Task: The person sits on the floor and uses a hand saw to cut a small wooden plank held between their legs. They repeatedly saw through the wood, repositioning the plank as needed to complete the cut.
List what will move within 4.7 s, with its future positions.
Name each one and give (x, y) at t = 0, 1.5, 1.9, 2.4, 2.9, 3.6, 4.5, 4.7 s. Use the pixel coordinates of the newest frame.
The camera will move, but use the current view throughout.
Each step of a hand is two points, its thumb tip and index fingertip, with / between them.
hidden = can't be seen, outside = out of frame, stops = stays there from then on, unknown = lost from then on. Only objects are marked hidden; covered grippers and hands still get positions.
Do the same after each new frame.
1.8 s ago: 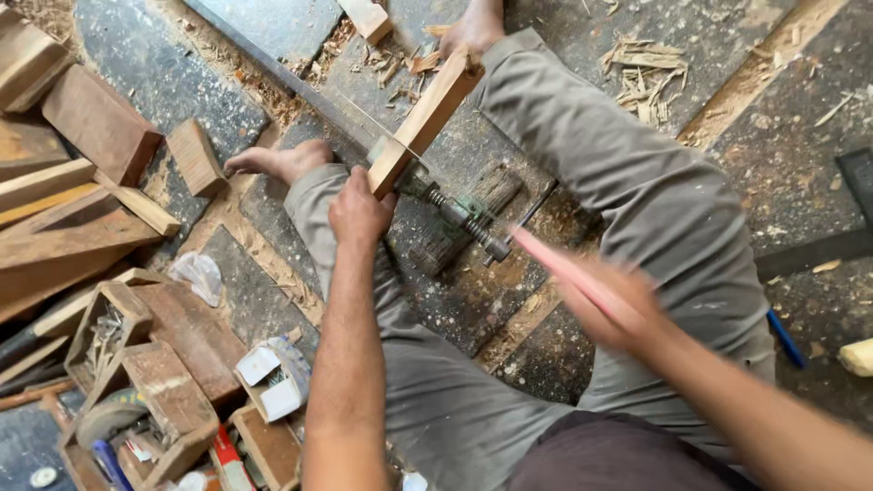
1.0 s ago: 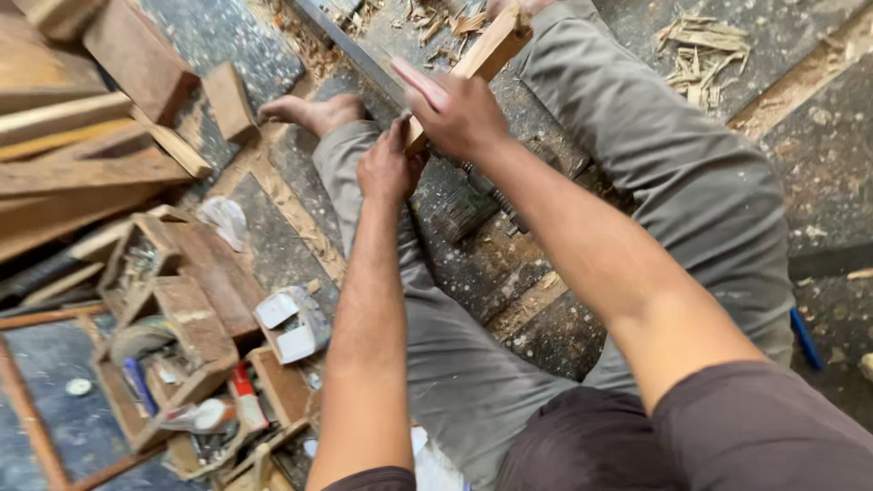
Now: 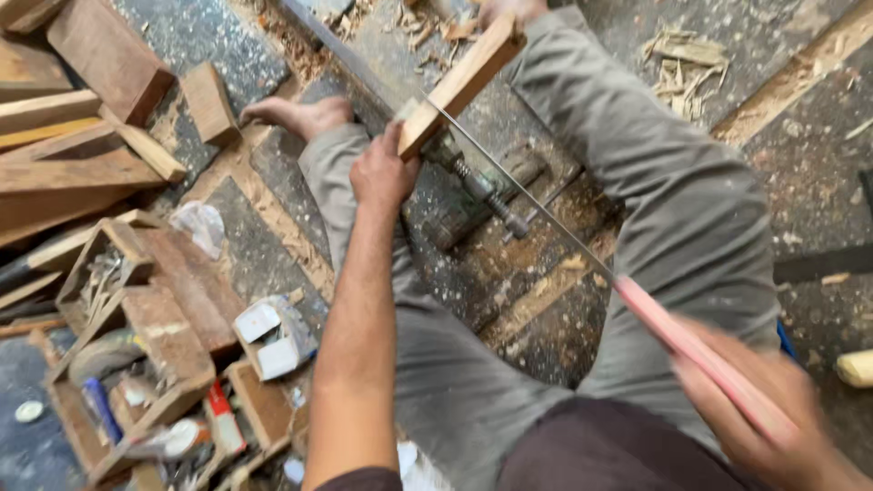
hand saw with pink handle: (580, 245) (538, 200) (474, 128) (414, 58) (553, 191) (598, 199) (471, 88) (465, 98)
left hand: (414, 149)/(397, 114) (420, 169)/(402, 128) (417, 138)/(411, 109) (423, 130)/(417, 101) (421, 134)/(417, 101) (418, 116)/(416, 91) (426, 67)/(419, 86) (439, 86)/(431, 102)
right hand: (651, 329)/(641, 289) (600, 263)/(594, 244) (551, 192)/(536, 176) (469, 89)/(459, 80) (627, 257)/(627, 267) (722, 314)/(694, 296) (553, 160)/(541, 142) (535, 166)/(526, 140)

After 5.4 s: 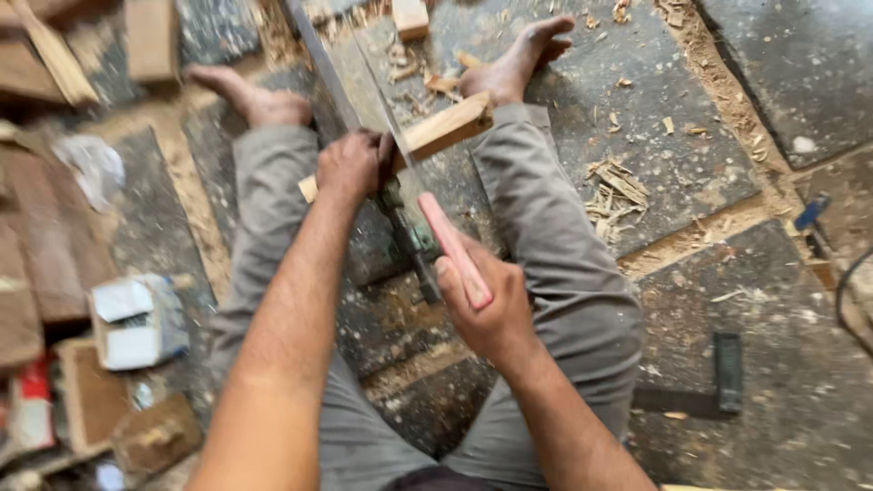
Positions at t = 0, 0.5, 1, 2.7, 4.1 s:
hand saw with pink handle: (415, 175) (405, 152) (456, 257) (428, 134) (440, 208)
left hand: (394, 134)/(385, 141) (385, 140)/(378, 143) (390, 138)/(383, 148) (371, 184)/(366, 139) (358, 186)/(350, 141)
right hand: (457, 274)/(457, 238) (427, 249)/(433, 206) (491, 350)/(496, 309) (471, 202)/(466, 198) (477, 300)/(478, 280)

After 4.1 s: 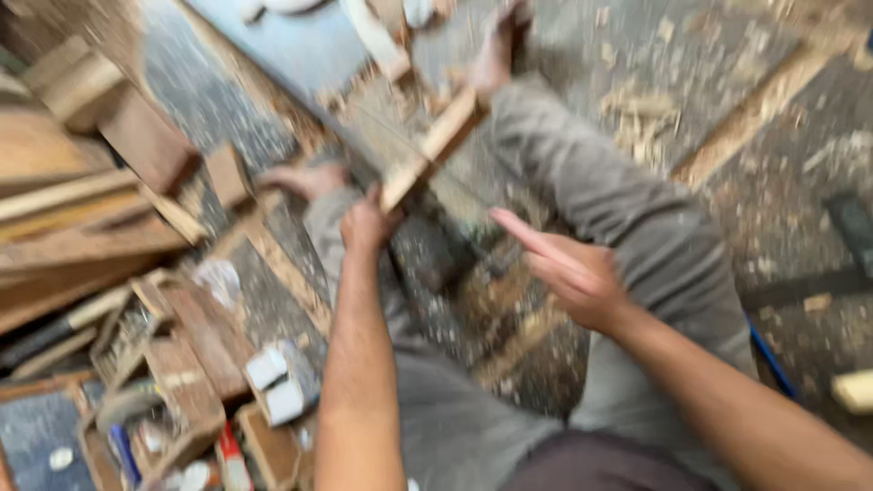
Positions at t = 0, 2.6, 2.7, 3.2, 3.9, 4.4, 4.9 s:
hand saw with pink handle: (471, 194) (378, 109) (435, 154) (372, 102) (378, 103) (437, 185) (563, 266)
left hand: (404, 212)/(384, 178) (417, 191)/(401, 169) (412, 190)/(399, 170) (415, 191)/(400, 169) (413, 200)/(395, 174) (418, 207)/(399, 181) (407, 199)/(392, 180)
right hand: (537, 260)/(533, 243) (440, 119)/(426, 101) (529, 187)/(520, 184) (417, 102)/(432, 93) (409, 128)/(405, 118) (511, 222)/(519, 218) (697, 346)/(678, 331)

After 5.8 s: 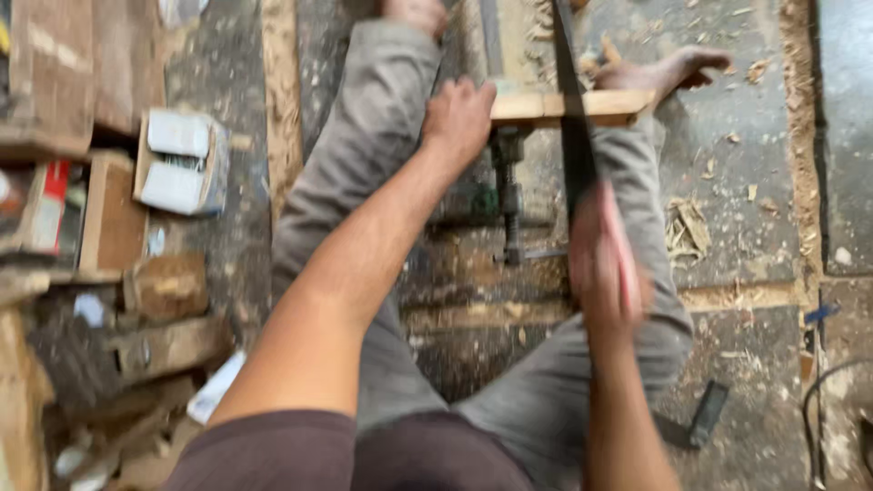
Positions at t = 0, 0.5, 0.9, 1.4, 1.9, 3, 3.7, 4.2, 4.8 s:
hand saw with pink handle: (580, 157) (572, 79) (572, 79) (572, 79) (572, 79) (572, 79) (572, 79) (579, 146) (564, 79)
left hand: (474, 107)/(479, 94) (475, 98)/(483, 80) (464, 102)/(472, 85) (467, 116)/(469, 84) (481, 135)/(483, 107) unknown
right hand: (596, 222)/(600, 207) (577, 219)/(632, 187) (643, 234)/(701, 193) (813, 325)/outside (774, 46)/(692, 61) outside (566, 247)/(629, 209) (572, 239)/(584, 212) (563, 164)/(559, 165)

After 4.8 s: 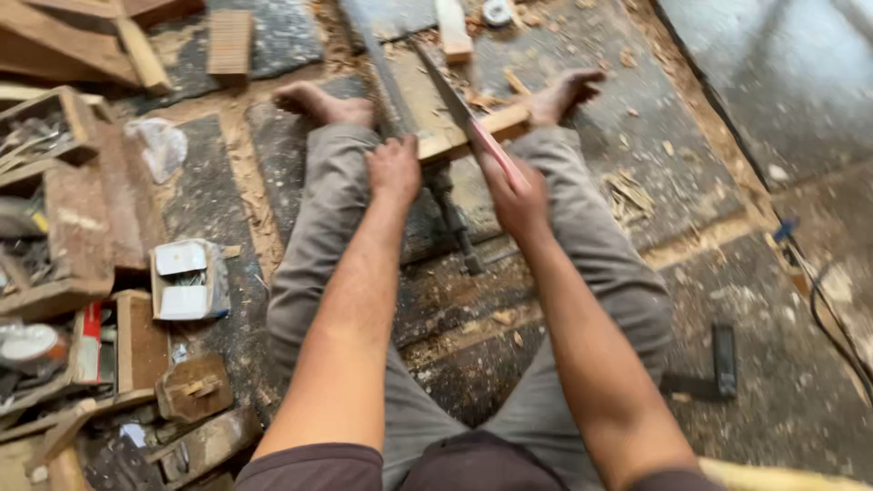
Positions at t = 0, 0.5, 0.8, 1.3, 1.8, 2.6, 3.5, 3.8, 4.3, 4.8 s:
hand saw with pink handle: (464, 116) (461, 107) (518, 225) (457, 86) (483, 153) (453, 100) (546, 271) (495, 160) (684, 171) (682, 198)
left hand: (407, 153)/(409, 142) (414, 155)/(416, 144) (415, 155)/(417, 137) (418, 151)/(422, 137) (422, 158)/(427, 141) (421, 155)/(425, 139) (408, 158)/(410, 146) (410, 168)/(413, 153) (410, 166)/(413, 152) (397, 176)/(395, 145)
right hand: (491, 179)/(491, 181) (491, 170)/(489, 183) (565, 308)/(556, 296) (498, 155)/(495, 155) (524, 216)/(516, 215) (501, 158)/(494, 169) (609, 358)/(587, 338) (536, 235)/(524, 208) (667, 224)/(695, 193) (629, 249)/(638, 227)

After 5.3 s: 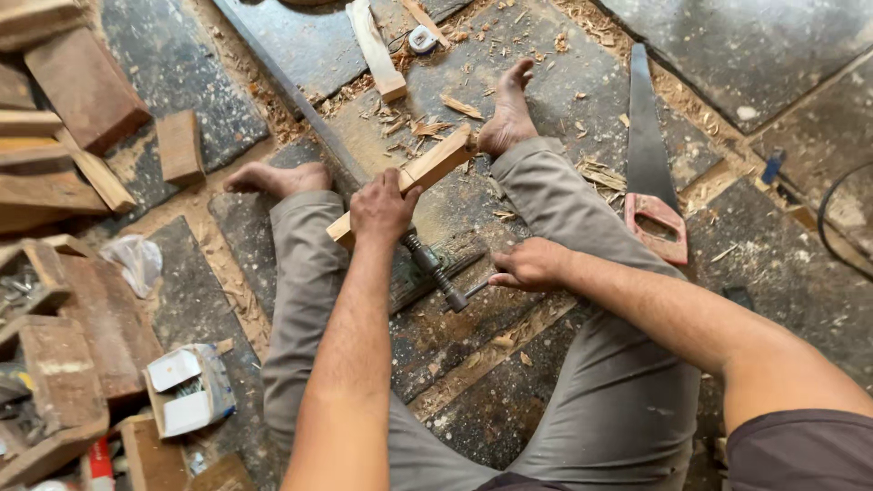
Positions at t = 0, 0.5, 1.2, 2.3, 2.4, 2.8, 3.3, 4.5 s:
small wooden plank: (406, 181) (404, 184) (529, 169) (554, 255) (517, 283) (420, 173) stops
metal clamp screw handle: (480, 288) (420, 333) hidden hidden hidden (424, 331) (422, 332) (478, 288)
left hand: (422, 188)/(393, 175) (431, 182)/(407, 162) (536, 212)/(521, 159) (487, 299)/(466, 262) (459, 311)/(433, 255) (381, 227)/(361, 214) (389, 216)/(362, 185) (396, 209)/(371, 193)
right hand: (493, 283)/(507, 269) (432, 370)/(427, 359) (535, 327)/(590, 257) (667, 328)/(596, 304) (637, 312)/(569, 311) (547, 196)/(535, 189) (438, 343)/(428, 328) (475, 255)/(482, 242)

